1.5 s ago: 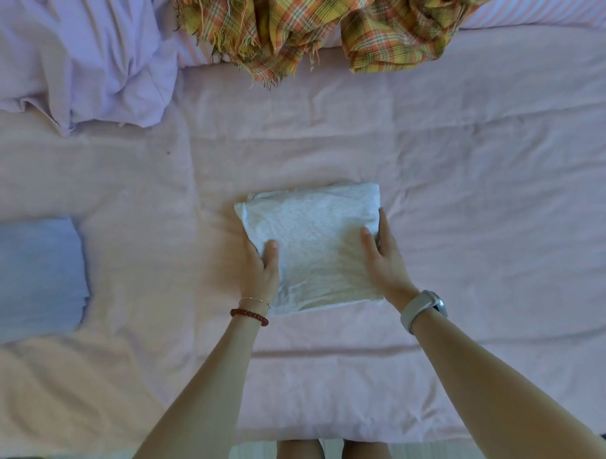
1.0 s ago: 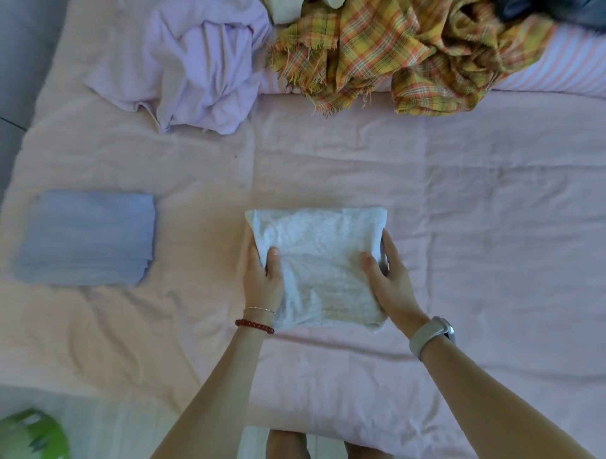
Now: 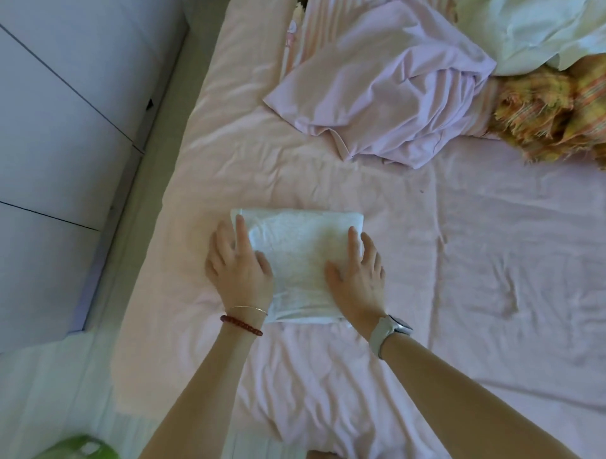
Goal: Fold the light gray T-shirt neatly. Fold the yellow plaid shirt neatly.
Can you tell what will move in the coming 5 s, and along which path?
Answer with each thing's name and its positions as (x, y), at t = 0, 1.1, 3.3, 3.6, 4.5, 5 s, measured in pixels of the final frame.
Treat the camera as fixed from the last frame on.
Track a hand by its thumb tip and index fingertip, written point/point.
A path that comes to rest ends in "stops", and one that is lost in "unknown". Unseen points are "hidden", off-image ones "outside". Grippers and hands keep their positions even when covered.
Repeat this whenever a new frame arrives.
light gray T-shirt: (298, 263) (286, 268) (294, 260) stops
yellow plaid shirt: (559, 109) (559, 109) (564, 257) (540, 254) outside outside
left hand: (256, 253)/(240, 220) (376, 230)/(367, 207) unknown
right hand: (331, 260)/(351, 228) (461, 281)/(449, 254) outside/(592, 436) outside unknown

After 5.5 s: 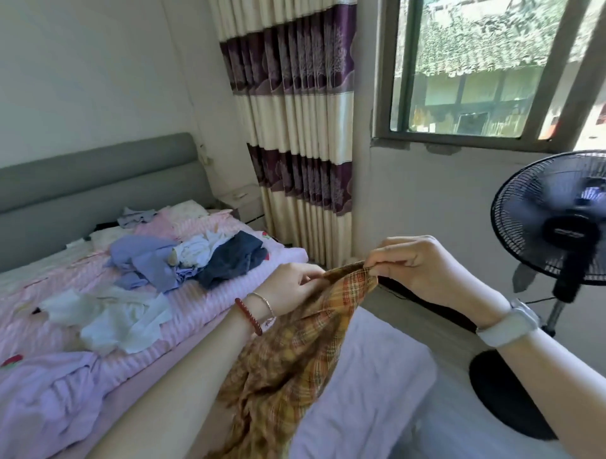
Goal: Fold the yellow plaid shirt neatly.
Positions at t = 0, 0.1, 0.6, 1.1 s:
yellow plaid shirt: (289, 364) (330, 363) (440, 385) outside
left hand: (325, 277)/(329, 280) (347, 256)/(347, 266) (413, 195)/(396, 208) (310, 452)/(269, 452)
right hand: (364, 265)/(360, 271) (413, 271)/(411, 274) (460, 273)/(460, 249) (493, 356)/(483, 350)

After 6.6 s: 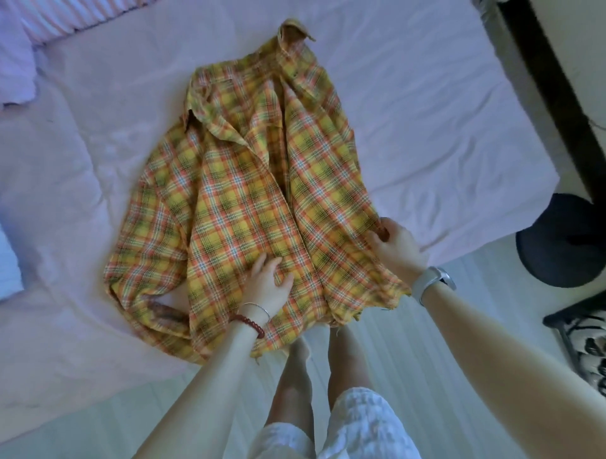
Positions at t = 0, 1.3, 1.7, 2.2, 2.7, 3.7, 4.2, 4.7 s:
yellow plaid shirt: (265, 203) (262, 200) (263, 197) (256, 199) (256, 211) (281, 189) (291, 167) (292, 166)
left hand: (281, 285)/(274, 278) (292, 222)/(298, 226) (268, 218)/(260, 210) (268, 225)/(277, 223) (246, 237)/(250, 238) (314, 85)/(288, 83) unknown
right hand: (368, 230)/(369, 227) (372, 274)/(370, 274) (364, 282)/(363, 282) (311, 291)/(313, 262) (325, 369)/(312, 337) (346, 150)/(349, 153) (408, 125)/(403, 131) (437, 156)/(425, 162)

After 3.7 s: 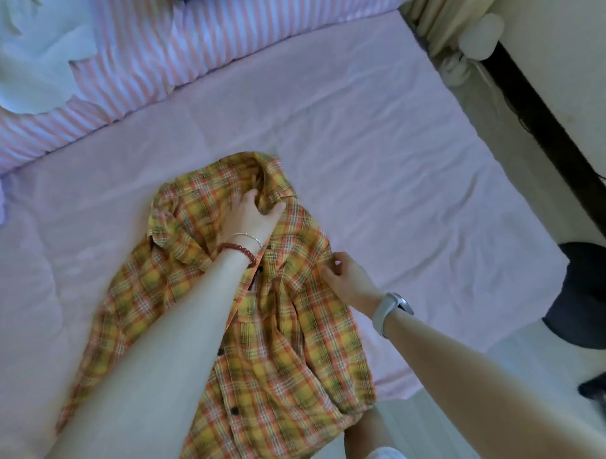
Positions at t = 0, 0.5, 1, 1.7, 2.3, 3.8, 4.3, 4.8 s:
yellow plaid shirt: (251, 312) (256, 299) (259, 291) (322, 269) (319, 270) (335, 268) (265, 308) (257, 305)
right hand: (321, 261)/(326, 257) (386, 238)/(380, 244) (423, 262)/(411, 265) (527, 198)/(511, 194) (477, 249)/(490, 270) (450, 198)/(442, 202) (330, 298)/(321, 285) (268, 228)/(286, 225)

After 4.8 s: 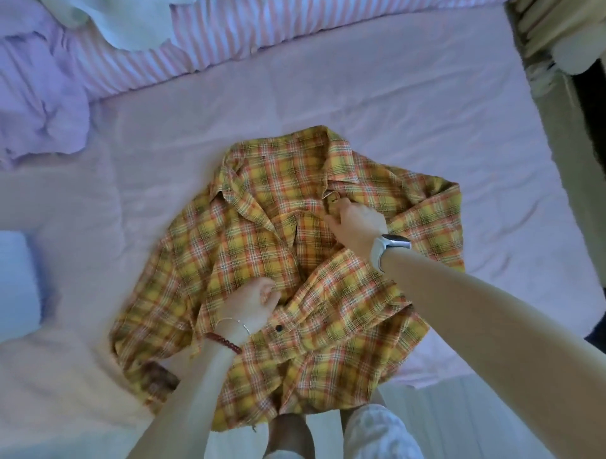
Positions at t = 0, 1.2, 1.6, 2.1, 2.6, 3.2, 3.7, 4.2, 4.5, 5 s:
yellow plaid shirt: (298, 274) (276, 273) (276, 278) (286, 277) (287, 271) (282, 284) (287, 307) (292, 311) (284, 317) (274, 302)
left hand: (278, 282)/(277, 275) (279, 312)/(289, 313) (294, 332)/(269, 298) (275, 299)/(262, 323) (270, 304)/(268, 281) (295, 374)/(282, 372) (284, 397)/(281, 408) (276, 438)/(272, 425) (210, 419)/(209, 419) (227, 404)/(221, 418)
right hand: (325, 207)/(341, 208) (312, 292)/(308, 289) (340, 310)/(324, 283) (374, 294)/(375, 272) (348, 326)/(339, 300) (384, 380)/(382, 372) (441, 404)/(431, 402) (393, 429)/(397, 389) (298, 430)/(294, 392) (259, 412)/(262, 408)

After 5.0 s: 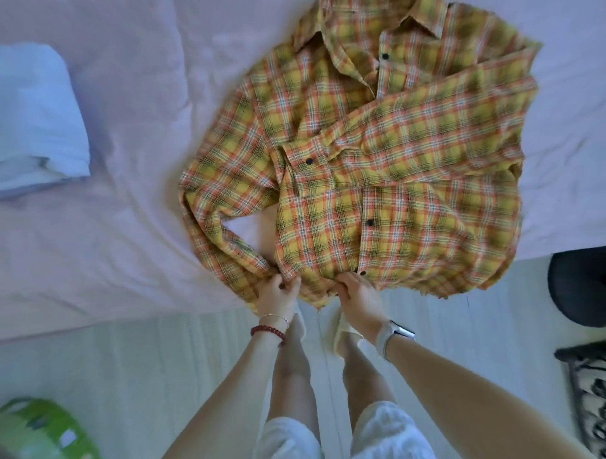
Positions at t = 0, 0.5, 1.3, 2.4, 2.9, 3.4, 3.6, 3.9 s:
yellow plaid shirt: (369, 156) (364, 154) (359, 159) (370, 173) (378, 181) (373, 172) (367, 168) (354, 157)
left hand: (299, 275)/(293, 288) (263, 304)/(254, 299) (285, 294)/(282, 311) (325, 314)/(319, 311) (286, 350)/(287, 353) (268, 344)/(255, 335) (227, 294)/(217, 287) (213, 252)/(215, 255)
right hand: (337, 280)/(333, 283) (335, 306)/(326, 286) (324, 309)/(320, 286) (330, 301)/(327, 310) (337, 314)/(328, 309) (329, 323)/(312, 304) (308, 293)/(292, 272) (269, 262)/(259, 243)

